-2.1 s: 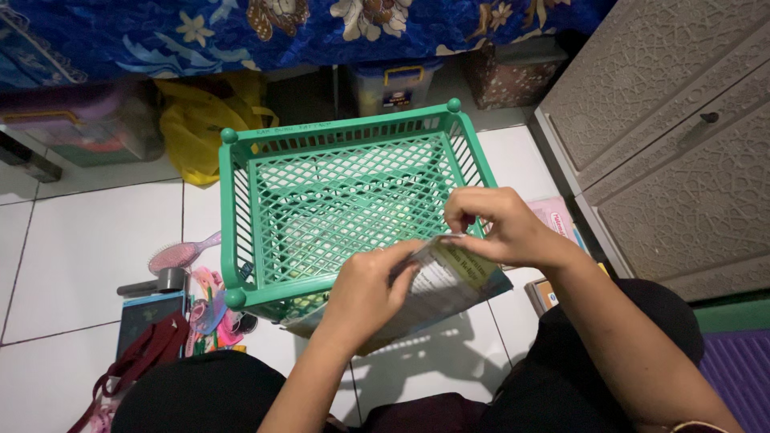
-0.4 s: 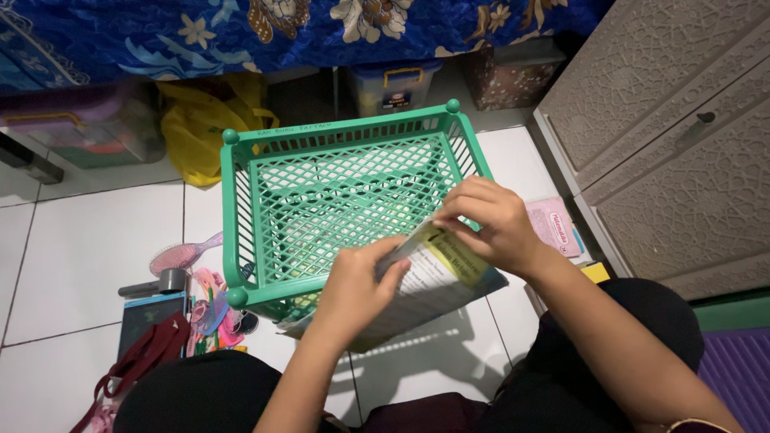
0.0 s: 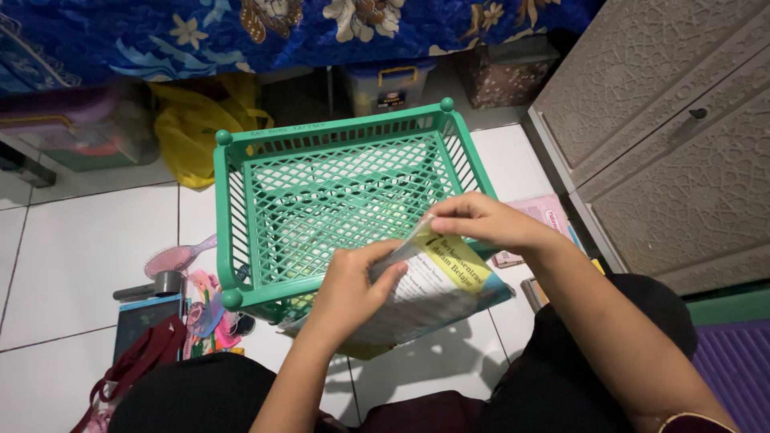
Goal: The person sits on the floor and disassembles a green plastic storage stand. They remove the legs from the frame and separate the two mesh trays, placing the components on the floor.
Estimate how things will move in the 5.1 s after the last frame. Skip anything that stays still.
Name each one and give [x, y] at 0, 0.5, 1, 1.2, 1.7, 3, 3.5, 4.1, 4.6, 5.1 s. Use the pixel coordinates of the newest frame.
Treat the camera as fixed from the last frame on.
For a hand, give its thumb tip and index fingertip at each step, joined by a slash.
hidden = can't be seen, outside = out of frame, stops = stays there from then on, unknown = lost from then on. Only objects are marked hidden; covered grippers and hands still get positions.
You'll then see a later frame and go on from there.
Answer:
yellow and blue workbook: [415, 295] [422, 292] [417, 239] [400, 241] [393, 253] [412, 256] stops
left hand: [404, 268]/[403, 246] [415, 266]/[412, 242] [339, 248]/[330, 239] [310, 230]/[299, 225] [315, 227]/[301, 220] [316, 240]/[292, 215] [316, 243]/[296, 237] stops
right hand: [432, 229]/[419, 235] [442, 223]/[443, 218] [452, 135]/[456, 131] [446, 147]/[451, 143] [423, 169]/[421, 140] [328, 239]/[312, 219] [333, 248]/[332, 241] [325, 238]/[312, 226] [331, 240]/[316, 228] [335, 243]/[327, 234]

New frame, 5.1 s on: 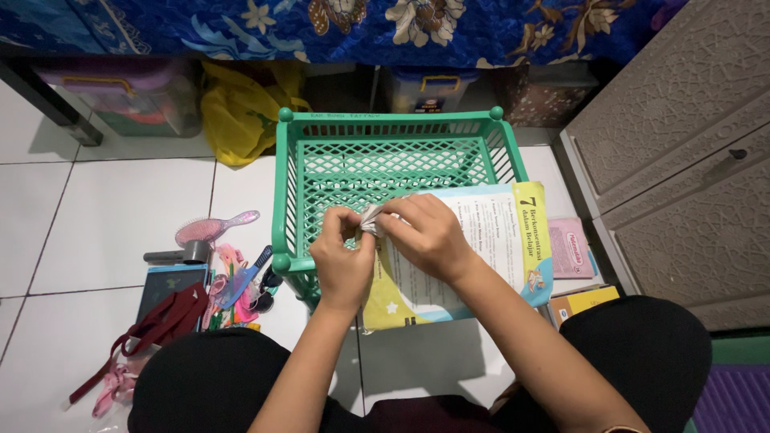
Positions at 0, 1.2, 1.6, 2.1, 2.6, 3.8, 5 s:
yellow and blue workbook: [463, 253] [464, 255] [459, 266] [457, 269] [457, 269] [465, 256] [450, 270]
left hand: [371, 223]/[356, 219] [370, 229]/[357, 221] [372, 233]/[364, 223] [375, 230]/[369, 217] [373, 229]/[370, 204] [368, 231]/[368, 203] [372, 233]/[358, 220]
right hand: [390, 228]/[385, 217] [379, 234]/[384, 226] [377, 225]/[380, 216] [376, 210]/[379, 202] [382, 231]/[383, 206] [379, 235]/[385, 225] [379, 226]/[375, 209]

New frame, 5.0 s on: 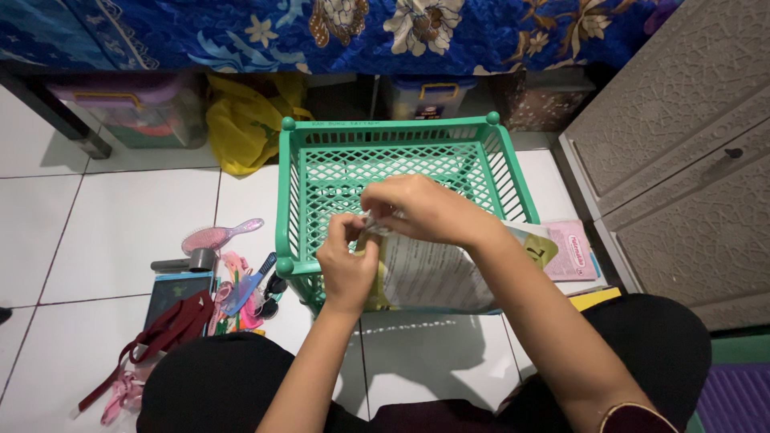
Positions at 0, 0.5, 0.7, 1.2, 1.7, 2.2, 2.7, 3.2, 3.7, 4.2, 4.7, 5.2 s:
yellow and blue workbook: [448, 269] [448, 272] [446, 272] [441, 273] [433, 274] [436, 276] [436, 277] [447, 271] [447, 271] [438, 279] [429, 278] [428, 267]
left hand: [371, 235]/[357, 222] [370, 233]/[358, 224] [374, 230]/[359, 223] [379, 230]/[368, 220] [376, 235]/[372, 225] [373, 234]/[371, 229] [373, 237]/[372, 234] [372, 236]/[369, 234] [371, 237]/[368, 232] [374, 238]/[377, 229] [373, 238]/[380, 226] [368, 228]/[367, 218]
right hand: [378, 227]/[373, 211] [376, 226]/[369, 210] [376, 218]/[374, 207] [375, 216]/[376, 206] [398, 230]/[397, 219] [396, 241]/[399, 234] [394, 242]/[393, 228] [386, 245]/[390, 237] [384, 244]/[391, 237] [388, 240]/[389, 229] [388, 224]/[391, 213] [424, 250]/[424, 220]

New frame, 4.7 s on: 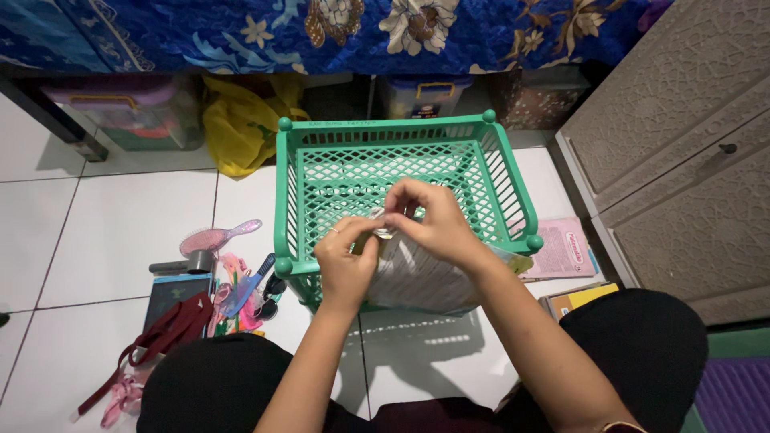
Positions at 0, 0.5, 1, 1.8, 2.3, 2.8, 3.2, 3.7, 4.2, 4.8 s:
yellow and blue workbook: [427, 274] [426, 264] [434, 264] [509, 283] [503, 268] [524, 269] [564, 284] [682, 251] [587, 275] [538, 259]
left hand: [371, 236]/[378, 223] [366, 226]/[365, 216] [369, 221]/[362, 209] [399, 263]/[411, 247] [389, 247]/[395, 231] [423, 266]/[420, 206] [484, 260]/[511, 243] [625, 227]/[649, 213] [521, 251]/[517, 248] [502, 280]/[488, 267]
right hand: [385, 221]/[388, 211] [422, 247]/[422, 217] [476, 246]/[478, 237] [551, 254]/[537, 238] [563, 241]/[556, 228] [568, 247]/[559, 233] [617, 249]/[611, 225] [738, 263]/[731, 239] [642, 276]/[634, 270] [583, 257]/[579, 253]

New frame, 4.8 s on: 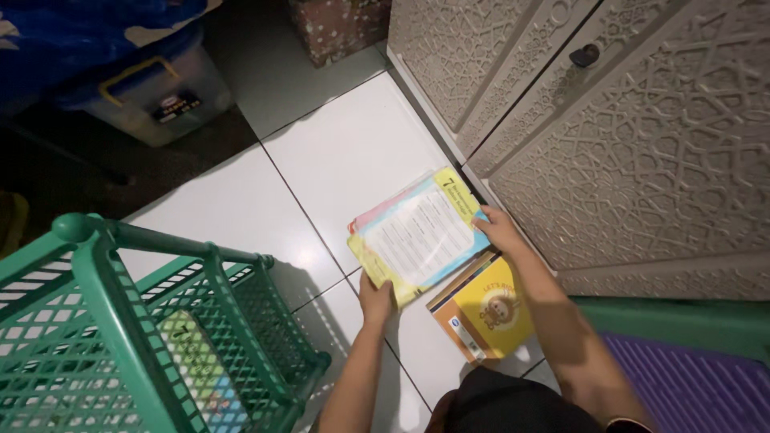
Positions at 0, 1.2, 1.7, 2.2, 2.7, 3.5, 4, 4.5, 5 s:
yellow and blue workbook: [419, 238] [311, 393] stops
green and blue workbook: [202, 370] [202, 370] [184, 346] [191, 360] outside outside outside outside outside
left hand: [388, 280]/[370, 266] outside/[176, 426] outside [132, 431]/[136, 423] outside outside outside outside outside
right hand: [467, 217]/[463, 210] outside [218, 364]/[226, 335] [235, 394]/[239, 369] outside outside/[78, 395] [38, 422]/[14, 369] [45, 342]/[26, 289] outside

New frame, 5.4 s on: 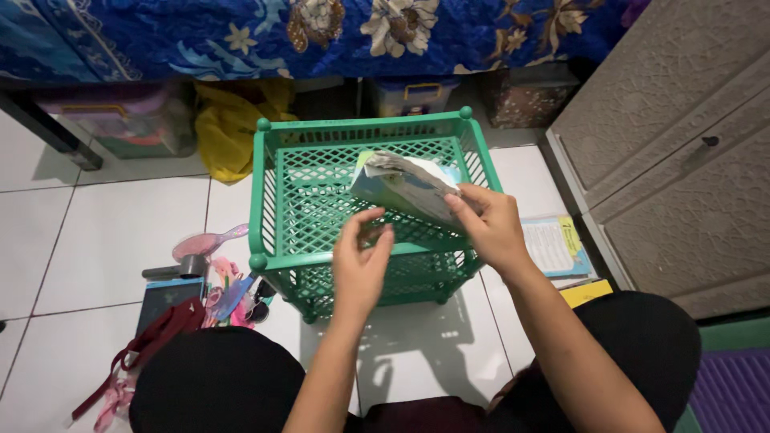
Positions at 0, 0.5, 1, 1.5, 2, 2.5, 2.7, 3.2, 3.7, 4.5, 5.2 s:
green and blue workbook: [409, 190] [412, 213] [409, 204] [408, 209] [394, 216] [400, 225] stops
left hand: [392, 233]/[381, 211] [404, 221]/[402, 202] [391, 200]/[386, 190] [399, 205]/[394, 208] [405, 238]/[404, 230] [417, 273]/[419, 261] [419, 275]/[421, 261] [428, 266]/[423, 258] [428, 267]/[425, 257] [430, 274]/[428, 262] [432, 274]/[434, 263]
right hand: [451, 197]/[448, 196] [459, 226]/[451, 195] [465, 215]/[472, 212] [441, 228]/[469, 197] [432, 230]/[436, 227] [437, 258]/[433, 262] [436, 252]/[433, 258] [428, 247]/[431, 252] [443, 264]/[441, 251] [442, 271]/[444, 260] [440, 267]/[446, 262]

